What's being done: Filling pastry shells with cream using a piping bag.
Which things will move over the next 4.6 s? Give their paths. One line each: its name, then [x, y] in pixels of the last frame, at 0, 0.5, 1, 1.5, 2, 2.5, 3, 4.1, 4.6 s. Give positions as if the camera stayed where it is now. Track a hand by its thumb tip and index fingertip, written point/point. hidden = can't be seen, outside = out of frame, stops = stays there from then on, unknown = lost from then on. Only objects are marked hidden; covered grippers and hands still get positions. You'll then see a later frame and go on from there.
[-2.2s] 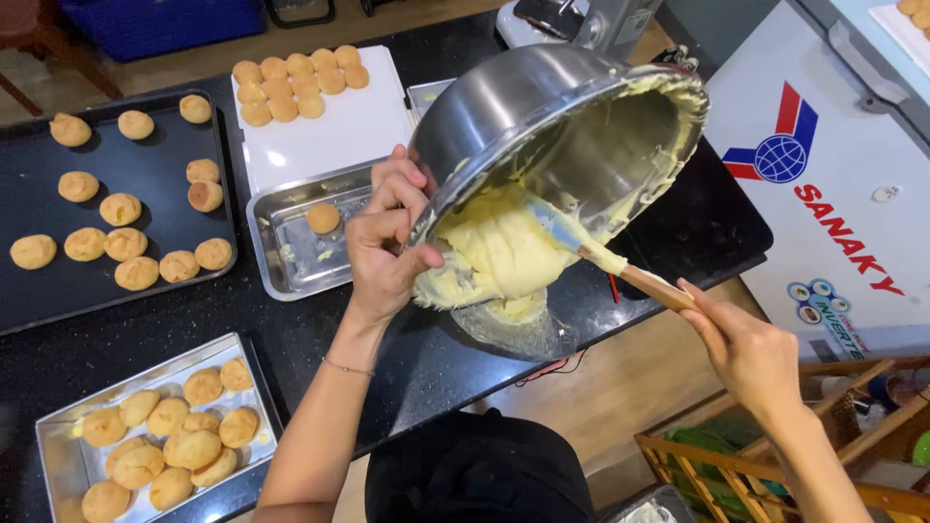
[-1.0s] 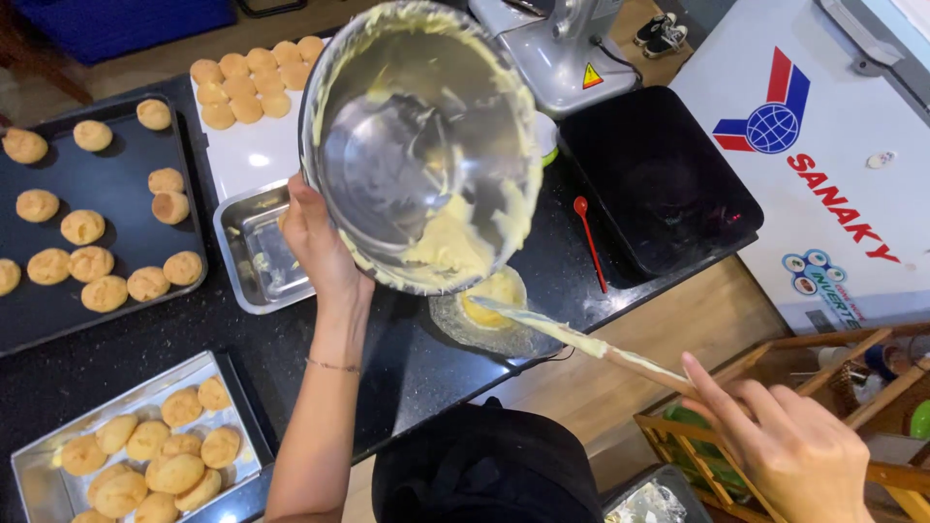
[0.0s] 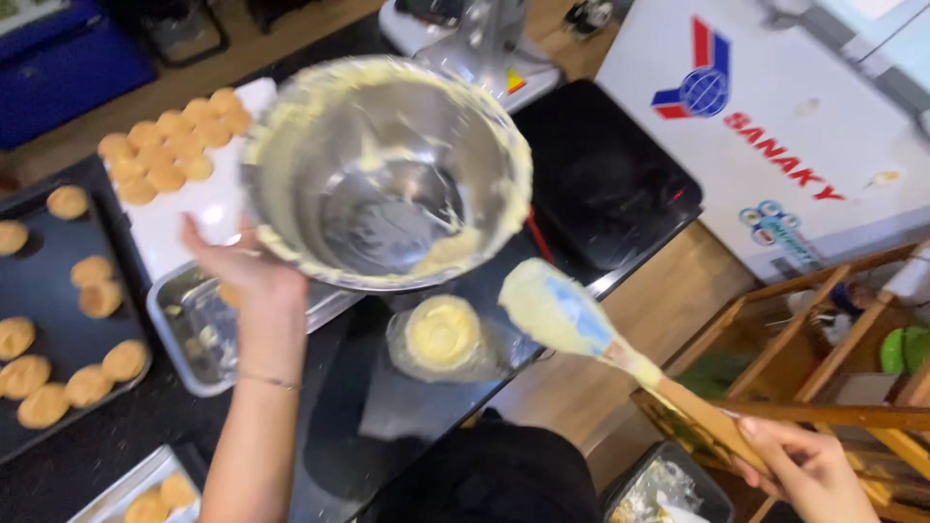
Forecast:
steel mixing bowl: [388, 174] [583, 142] [588, 152] stops
spatula with wooden handle: [632, 363] [637, 169] [616, 166] stops
clear plastic piping bag: [443, 337] [443, 337] [443, 337] [433, 350] [431, 334] [360, 110] outside [660, 132] [546, 164]
round golden pastry shell: [228, 295] [228, 295] [228, 295] [228, 295] [228, 295] [228, 295] [228, 295] [228, 295] [246, 267]
left hand: [182, 218]/[257, 171] [466, 134]/[493, 149] [351, 260]/[354, 265] [362, 346]/[401, 346] [374, 316]/[400, 292] [221, 96]/[230, 44] outside [571, 186]/[561, 129] [272, 279]/[239, 268]
right hand: [752, 429]/[734, 425] [690, 200]/[719, 168] [702, 266]/[698, 290] [493, 376]/[480, 374] [501, 340]/[510, 308] [654, 14]/outside [666, 61]/[672, 26] [648, 138]/[656, 123] unknown

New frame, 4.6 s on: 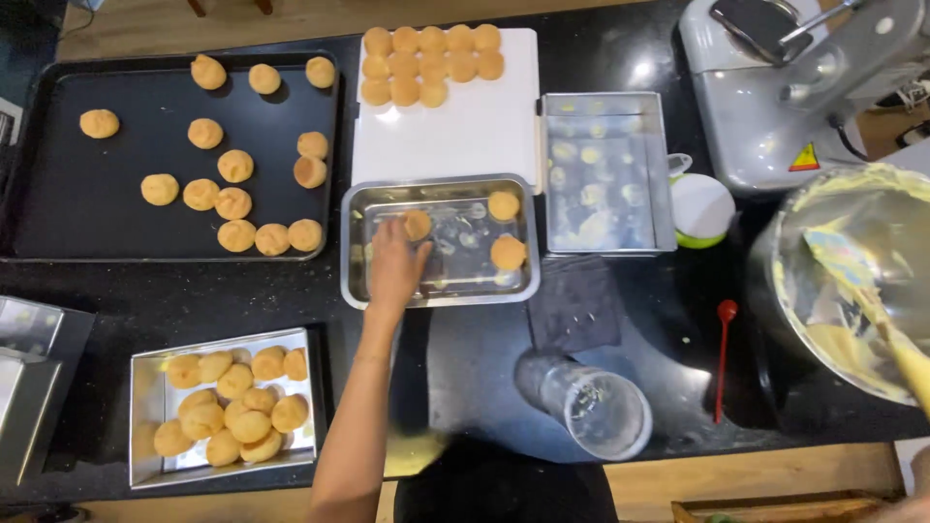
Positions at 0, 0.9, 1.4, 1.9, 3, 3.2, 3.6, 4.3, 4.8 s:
clear plastic piping bag: [832, 348] [579, 279] [475, 252] [392, 286] [350, 379] [362, 370] [390, 348] [414, 350] [417, 332]
round golden pastry shell: [416, 225] [466, 283] [456, 274] stops
round golden pastry shell: [305, 234] [305, 234] [302, 233] [308, 294] [314, 334] [310, 334] [310, 327] [326, 318] [325, 312]
left hand: [430, 246]/[409, 222] [464, 275]/[441, 249] [317, 243]/[305, 217] [299, 295]/[314, 270] [287, 330]/[321, 303] [277, 330]/[320, 303] [271, 328]/[319, 289] [302, 308]/[343, 267] [329, 311]/[346, 266]

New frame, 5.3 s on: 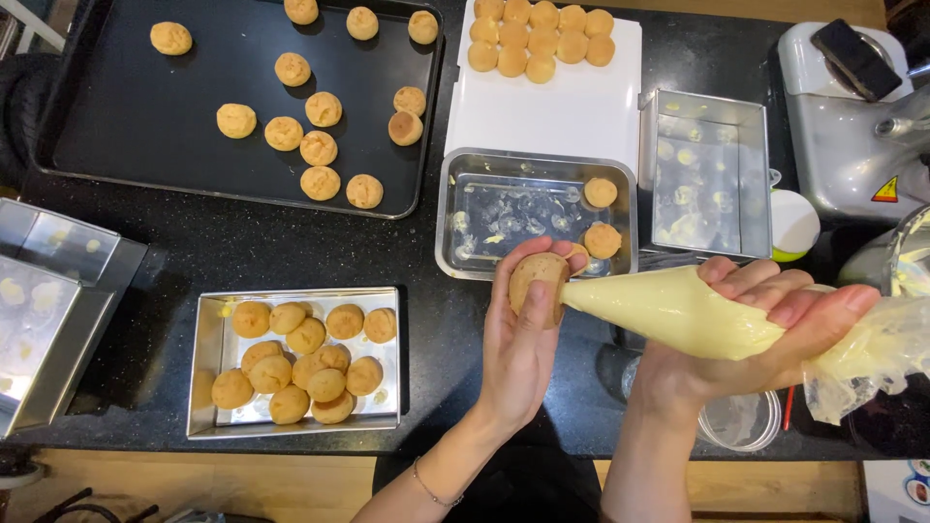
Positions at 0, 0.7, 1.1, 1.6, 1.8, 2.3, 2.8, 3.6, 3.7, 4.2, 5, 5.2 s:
clear plastic piping bag: [719, 315] [686, 291] [705, 282] [924, 487] outside outside [929, 389] [649, 286] [645, 282] [679, 315] stops
round golden pastry shell: [538, 288] [525, 260] [526, 234] [732, 207] [869, 220] [841, 233] [536, 193] [554, 192] stops
round golden pastry shell: [363, 190] [363, 190] [363, 190] [363, 190] [363, 190] [363, 190] [363, 190] [357, 186] [359, 172] [476, 276] [489, 301] [489, 299]
left hand: [540, 286]/[548, 242] [508, 248]/[531, 222] [488, 218]/[536, 208] [680, 184]/[732, 189] [851, 206]/[848, 202] [827, 245]/[811, 208] [540, 180]/[516, 185] [361, 200]/[350, 168] [372, 187]/[357, 162] [466, 284]/[488, 261] [477, 301]/[500, 276] [474, 300]/[500, 273]
right hand: [869, 313]/[775, 322] [778, 303]/[693, 297] [819, 283]/[737, 283] outside outside outside outside [732, 251]/[696, 269] [735, 250]/[694, 267] [842, 345]/[747, 318] [851, 340]/[744, 319] [835, 345]/[731, 329]

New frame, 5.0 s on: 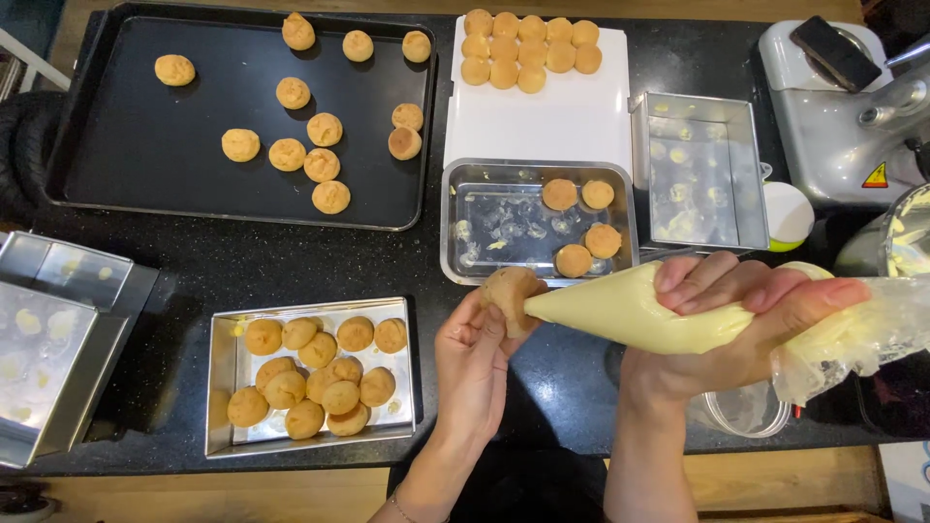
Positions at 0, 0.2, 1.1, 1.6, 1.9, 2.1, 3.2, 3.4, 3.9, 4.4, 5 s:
clear plastic piping bag: [690, 309] [689, 306] [685, 298] [673, 296] [653, 267] [644, 254] outside outside outside outside [817, 341]
round golden pastry shell: [511, 301] [512, 299] [517, 295] [511, 291] [496, 274] [491, 264] [857, 215] [827, 218] [859, 230] [573, 187] [499, 203]
left hand: [496, 304]/[515, 280] [494, 302]/[515, 277] [478, 278]/[523, 259] [470, 274]/[510, 257] [466, 260]/[497, 244] [460, 253]/[492, 235] [823, 193]/[835, 199] [817, 207]/[806, 196] [839, 241]/[835, 208] [545, 176]/[572, 174] [483, 202]/[488, 192]
right hand: [847, 317]/[747, 304] [833, 323]/[736, 315] [808, 300]/[721, 285] [781, 299]/[718, 280] [719, 242]/[661, 253] [702, 224]/[652, 240] outside outside outside outside [890, 306]/[892, 277]

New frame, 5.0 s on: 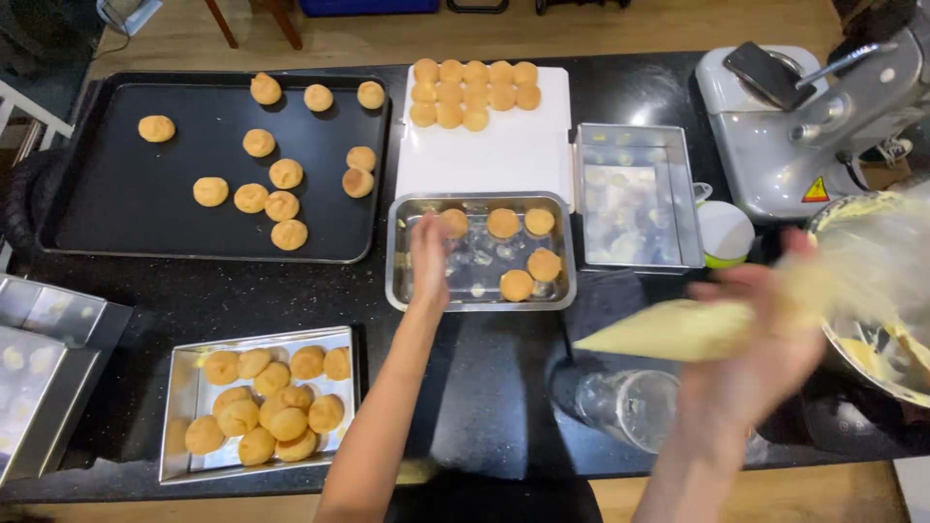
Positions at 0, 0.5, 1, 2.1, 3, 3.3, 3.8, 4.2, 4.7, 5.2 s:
clear plastic piping bag: [719, 323] [429, 294] [479, 255] [537, 231] [545, 270] [548, 264] [553, 254] [562, 253] [556, 250] [545, 244]
round golden pastry shell: [251, 198] [251, 198] [251, 198] [322, 208] [424, 282] [427, 277] [432, 273] [437, 272] [449, 270] [453, 270]
left hand: [440, 224]/[447, 216] [411, 137]/[452, 174] [495, 157]/[489, 182] [297, 202]/[316, 193] [401, 282]/[423, 265] [404, 277]/[424, 259] [406, 275]/[424, 255] [416, 274]/[428, 249] [418, 253]/[450, 239] [419, 253]/[447, 230]
right hand: [771, 283]/[776, 258] [482, 224]/[464, 264] [492, 216]/[492, 182] [601, 192]/[556, 216] [611, 241]/[551, 261] [613, 230]/[556, 254] [608, 218]/[563, 244] [614, 214]/[574, 240] [593, 219]/[557, 238] [561, 205]/[540, 218]

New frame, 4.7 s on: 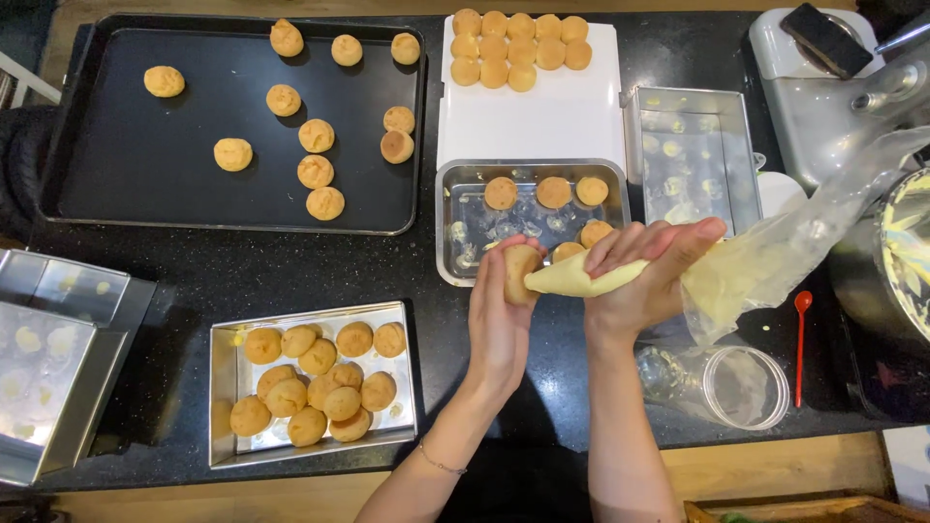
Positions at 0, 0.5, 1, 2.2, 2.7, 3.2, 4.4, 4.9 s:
clear plastic piping bag: [661, 264] [652, 258] [771, 270] outside [925, 325] [558, 273] [570, 196] [587, 198]
round golden pastry shell: [519, 272] [520, 269] [593, 266] [744, 210] [550, 228] hidden hidden hidden
round golden pastry shell: [283, 99] [283, 99] [283, 99] [283, 99] [283, 99] [283, 99] [290, 85] [341, 88]
left hand: [490, 255]/[521, 238] [486, 252]/[515, 227] [548, 243]/[592, 226] [717, 186]/[710, 189] [552, 224]/[526, 205] [532, 195]/[583, 190] [306, 89]/[290, 63] [324, 91]/[341, 82]
right hand: [715, 235]/[658, 249] [679, 219]/[642, 227] [817, 218]/[773, 224] outside outside [627, 233]/[544, 253] [580, 150]/[564, 182] [613, 142]/[593, 188]

